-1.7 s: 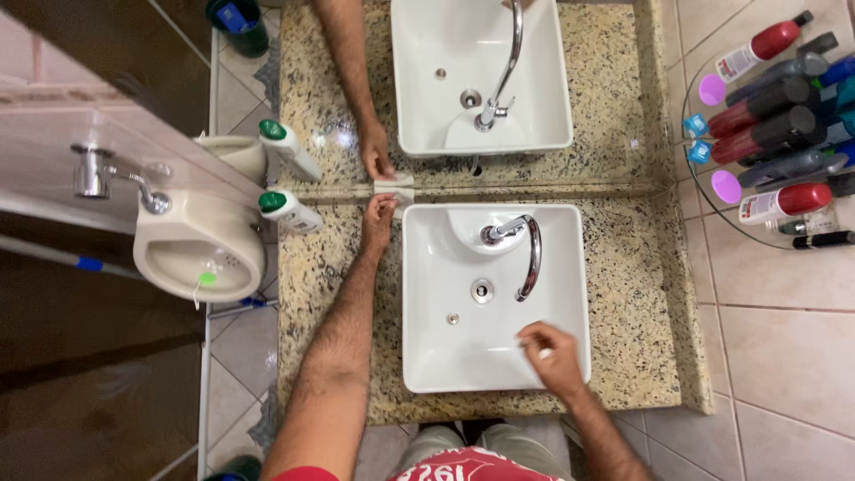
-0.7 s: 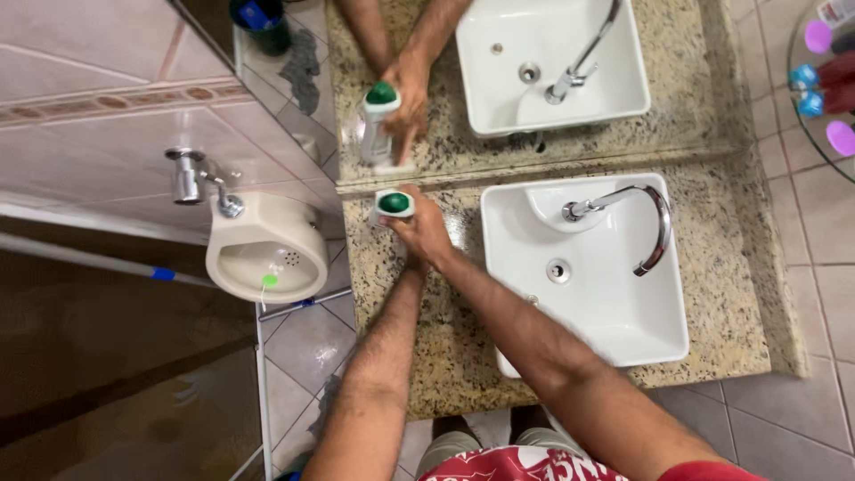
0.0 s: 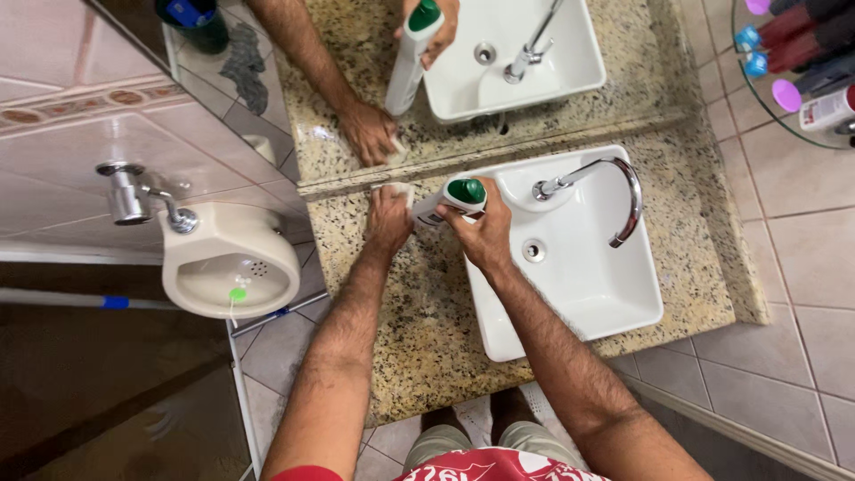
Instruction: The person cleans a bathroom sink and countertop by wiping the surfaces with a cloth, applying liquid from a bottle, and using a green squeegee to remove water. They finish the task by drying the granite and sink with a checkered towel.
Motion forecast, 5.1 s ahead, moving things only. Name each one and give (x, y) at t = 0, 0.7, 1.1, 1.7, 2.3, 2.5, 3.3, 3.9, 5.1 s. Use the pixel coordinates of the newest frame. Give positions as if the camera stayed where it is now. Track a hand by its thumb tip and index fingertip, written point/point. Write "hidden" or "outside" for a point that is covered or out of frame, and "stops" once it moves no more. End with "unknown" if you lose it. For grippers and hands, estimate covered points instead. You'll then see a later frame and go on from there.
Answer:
white cleaning cloth: (397, 191) (430, 272) (364, 224) (383, 290) (439, 356) (390, 315) (383, 368) (510, 392) (581, 355)
white cleaner bottle with green cap: (448, 203) (434, 187) stops
left hand: (401, 211)/(397, 195) (452, 307)/(461, 274) (401, 240)/(385, 207) (410, 306)/(407, 291) (458, 381)/(468, 351) (405, 336)/(412, 319) (410, 383)/(407, 359) (491, 385)/(484, 354) (507, 398)/(503, 373)
right hand: (439, 207)/(461, 185) (425, 194)/(441, 171) (421, 193)/(435, 172) (456, 275)/(473, 245) (477, 368)/(472, 363) (479, 394)/(471, 391) (499, 445)/(495, 437) (517, 407)/(535, 366) (572, 362)/(579, 362)

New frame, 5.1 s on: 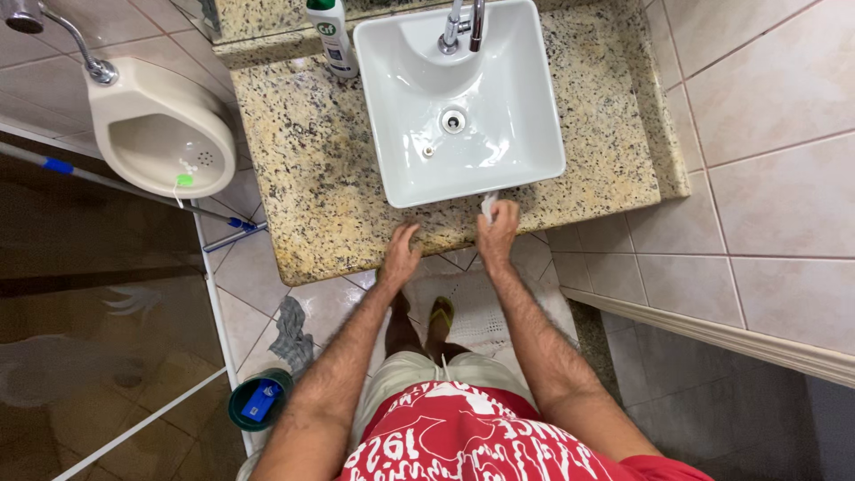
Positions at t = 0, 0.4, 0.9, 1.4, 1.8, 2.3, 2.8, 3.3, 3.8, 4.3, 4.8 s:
white cleaning cloth: (490, 206) (451, 215) (351, 176) (321, 152) (254, 145) (278, 93) (279, 222) (383, 110) (462, 116) (463, 132) (469, 92)
chrome faucet handle: (464, 27) (464, 27) (464, 27) (464, 27) (464, 27) (464, 27) (464, 27) (464, 27) (479, 28) (482, 22) (482, 22)
left hand: (420, 247)/(416, 224) (347, 252)/(339, 236) (281, 188)/(269, 161) (252, 131)/(250, 112) (237, 120)/(242, 105) (223, 124)/(236, 115) (208, 171)/(219, 159) (380, 113)/(395, 114) (441, 103)/(453, 106) (445, 112)/(448, 121) (451, 88)/(461, 90)
right hand: (482, 213)/(488, 213) (426, 227)/(458, 200) (335, 195)/(347, 166) (312, 173)/(310, 145) (250, 164)/(248, 136) (269, 96)/(275, 95) (284, 220)/(279, 220) (398, 133)/(394, 123) (489, 6)/(477, 9) (480, 95)/(466, 102) (480, 96)/(477, 80)

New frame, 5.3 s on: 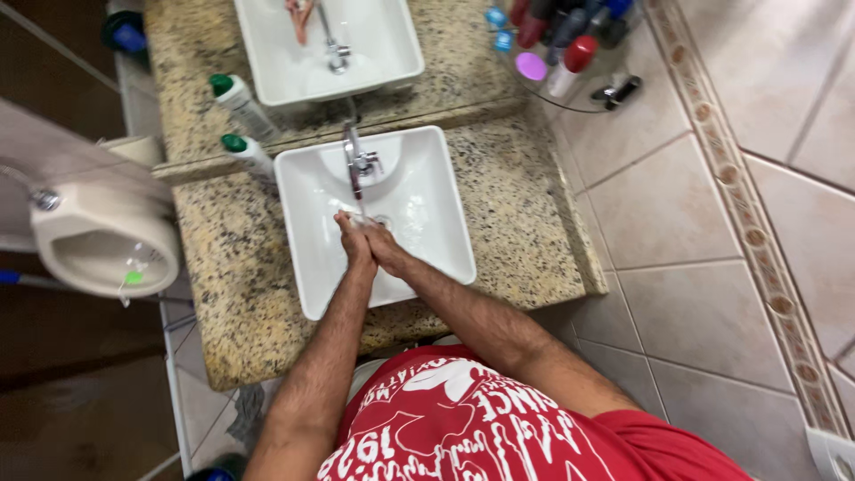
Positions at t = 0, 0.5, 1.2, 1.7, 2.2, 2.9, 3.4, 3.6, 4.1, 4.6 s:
white cleaning cloth: (361, 224) (359, 227) (381, 235) (367, 241) (368, 232) (374, 235) (382, 229) (386, 227) (385, 208) (388, 199)
left hand: (338, 217)/(351, 212) (334, 228)/(348, 220) (356, 223)/(371, 224) (356, 224)/(371, 221) (360, 212)/(383, 215) (346, 217)/(375, 213) (356, 210)/(368, 200) (368, 211)/(386, 209) (384, 230)/(374, 209) (385, 218)/(379, 203)
right hand: (357, 221)/(348, 215) (347, 215)/(354, 215) (384, 214)/(378, 211) (365, 232)/(363, 231) (361, 218)/(358, 219) (375, 152)/(371, 157) (380, 226)/(370, 216) (387, 197)/(382, 213) (387, 180)/(376, 184) (400, 221)/(389, 226)

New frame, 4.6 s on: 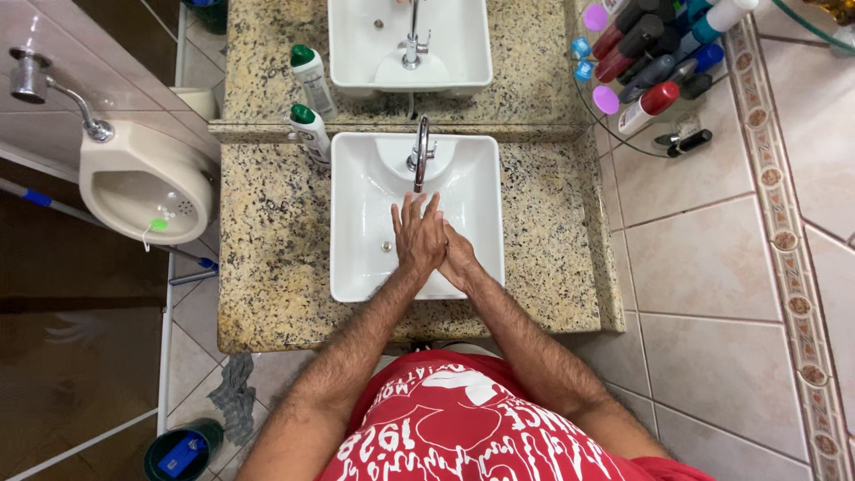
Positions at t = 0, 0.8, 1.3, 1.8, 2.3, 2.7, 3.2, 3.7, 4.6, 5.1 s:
white cleaning cloth: (450, 194) (468, 177) (455, 199) (446, 257) (453, 271) stops
left hand: (438, 213)/(432, 197) (416, 206)/(409, 209) (407, 210)/(402, 217) (410, 233)/(410, 230) (409, 238)/(411, 229) (413, 240)/(407, 232) (411, 243)/(411, 244) (401, 273)/(386, 245) outside outside
right hand: (448, 218)/(433, 221) (456, 157)/(464, 193) (452, 190)/(460, 219) (439, 254)/(447, 251) (453, 244)/(457, 229) (445, 257)/(446, 236) (437, 261)/(438, 236) (410, 263)/(415, 223) outside outside

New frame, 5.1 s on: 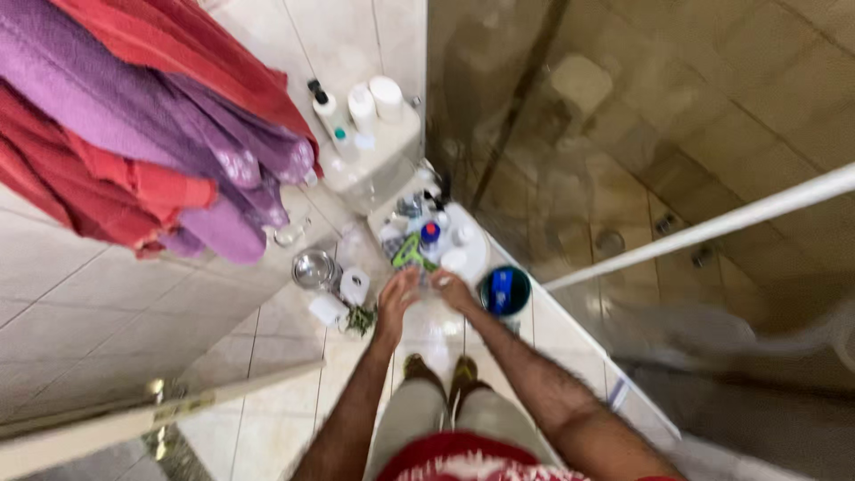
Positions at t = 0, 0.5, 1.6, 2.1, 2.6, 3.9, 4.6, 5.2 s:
green squeegee: (409, 253) (409, 249) (555, 224) outside outside outside outside outside
left hand: (402, 278)/(413, 268) (405, 265)/(400, 259) (542, 221)/(543, 200) outside outside outside outside outside
right hand: (431, 284)/(429, 281) (418, 274)/(415, 262) (556, 271)/(571, 249) outside outside outside outside outside

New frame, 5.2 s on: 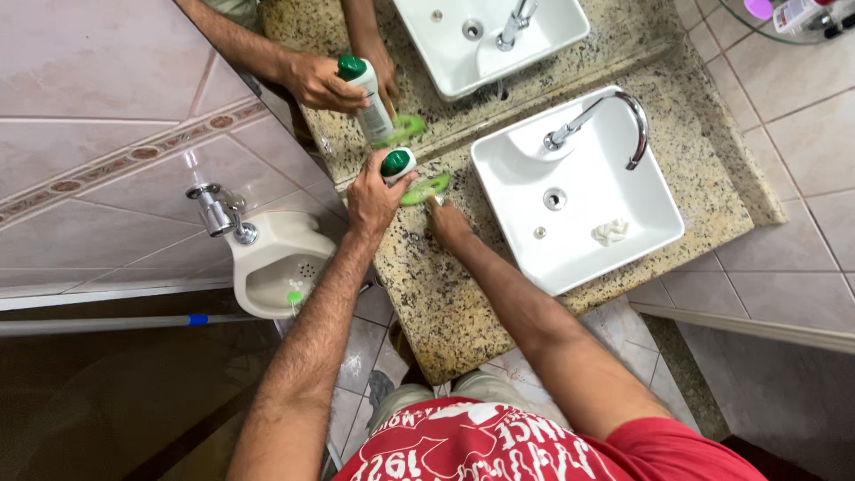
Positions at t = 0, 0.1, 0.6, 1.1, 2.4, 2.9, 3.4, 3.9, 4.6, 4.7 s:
white cleaner bottle with green cap: (394, 171) (395, 174) (403, 176) (405, 179) (412, 184) stops
green squeegee: (425, 190) (441, 219) (448, 178) (478, 258) (401, 247) (466, 267) (472, 285) (552, 311) (493, 325) (501, 330)
left hand: (414, 175)/(389, 154) (414, 179)/(389, 158) (421, 183)/(396, 161) (420, 185)/(399, 163) (388, 265)/(381, 251) (424, 282)/(422, 269) (448, 309)/(455, 304) (487, 310)/(494, 309) (473, 329)/(482, 323) (484, 337)/(493, 328)
right hand: (437, 219)/(430, 201) (454, 243)/(447, 233) (459, 200)/(457, 184) (488, 283)/(483, 260) (418, 267)/(407, 251) (473, 290)/(473, 278) (452, 329)/(458, 320) (521, 302)/(531, 303) (485, 314)/(484, 314) (497, 322)/(491, 319)

